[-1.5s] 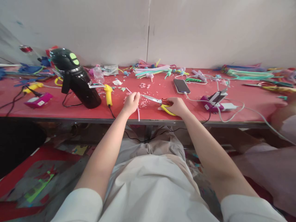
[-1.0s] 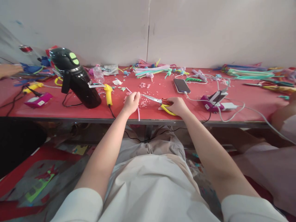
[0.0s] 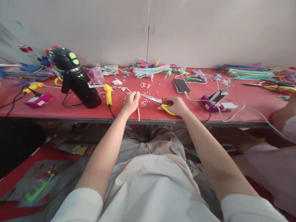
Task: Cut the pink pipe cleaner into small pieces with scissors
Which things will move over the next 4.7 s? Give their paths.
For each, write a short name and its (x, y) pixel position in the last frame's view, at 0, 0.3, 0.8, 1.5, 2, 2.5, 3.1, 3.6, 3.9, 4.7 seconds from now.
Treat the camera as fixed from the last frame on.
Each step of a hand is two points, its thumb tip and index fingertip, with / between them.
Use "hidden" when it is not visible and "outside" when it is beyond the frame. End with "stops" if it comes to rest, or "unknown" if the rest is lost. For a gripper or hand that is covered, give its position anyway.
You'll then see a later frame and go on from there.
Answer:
scissors with yellow and red handles: (161, 101) (161, 101) (162, 101) (161, 101) (161, 101) (161, 101) (162, 99) (164, 78) (162, 74) (161, 78)
short pink pipe cleaner piece: (141, 94) (141, 94) (140, 94) (140, 94) (141, 94) (141, 94) (129, 98) hidden hidden hidden
left hand: (141, 93)/(140, 96) (141, 92)/(140, 96) (141, 93)/(140, 95) (141, 93)/(140, 96) (142, 93)/(140, 96) (142, 94)/(140, 96) (128, 95)/(128, 100) (135, 82)/(135, 84) (142, 83)/(140, 83) (143, 81)/(144, 82)
right hand: (157, 108)/(168, 107) (157, 108)/(169, 107) (157, 107)/(168, 106) (157, 108)/(169, 107) (157, 108)/(169, 107) (157, 107)/(168, 106) (158, 104)/(170, 105) (158, 83)/(169, 85) (157, 76)/(164, 81) (157, 81)/(165, 84)

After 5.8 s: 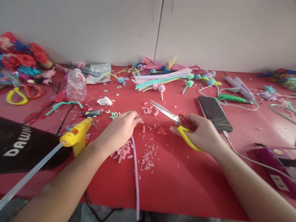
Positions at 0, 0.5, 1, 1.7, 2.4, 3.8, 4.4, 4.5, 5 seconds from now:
scissors with yellow and red handles: (178, 120) (182, 130) (179, 130) stops
left hand: (138, 119)/(137, 124) (138, 117)/(138, 124) (142, 117)/(140, 124) (144, 119)/(143, 124) (142, 119)/(141, 127) (143, 119)/(141, 131) stops
right hand: (169, 129)/(187, 130) (173, 140)/(192, 136) (171, 142)/(192, 137) stops

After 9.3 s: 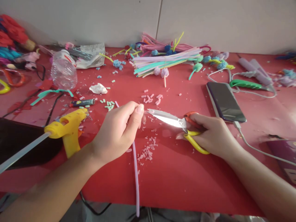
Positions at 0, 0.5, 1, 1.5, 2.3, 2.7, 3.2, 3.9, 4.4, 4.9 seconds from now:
short pink pipe cleaner piece: (147, 112) (147, 113) (146, 112) (146, 114) (145, 112) (145, 113) (145, 112) (145, 113) (128, 132) hidden
left hand: (142, 107)/(138, 126) (140, 107)/(139, 125) (142, 108)/(138, 126) (140, 107)/(137, 125) (140, 106)/(136, 125) (140, 107)/(136, 126) (138, 105)/(131, 127) (138, 107)/(133, 127) (126, 128)/(114, 141) (142, 118)/(142, 116)

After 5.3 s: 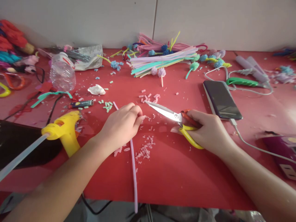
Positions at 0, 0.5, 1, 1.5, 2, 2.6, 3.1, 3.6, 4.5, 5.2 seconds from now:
short pink pipe cleaner piece: (143, 117) (142, 114) (140, 110) (142, 110) (139, 109) (138, 109) (141, 111) (136, 108) (139, 106) (139, 105)
left hand: (141, 116)/(138, 120) (142, 113)/(138, 117) (142, 108)/(138, 112) (144, 106)/(141, 110) (140, 102)/(134, 117) (136, 103)/(133, 113) (138, 105)/(136, 113) (132, 101)/(129, 116) (135, 100)/(132, 115) (135, 101)/(133, 115)

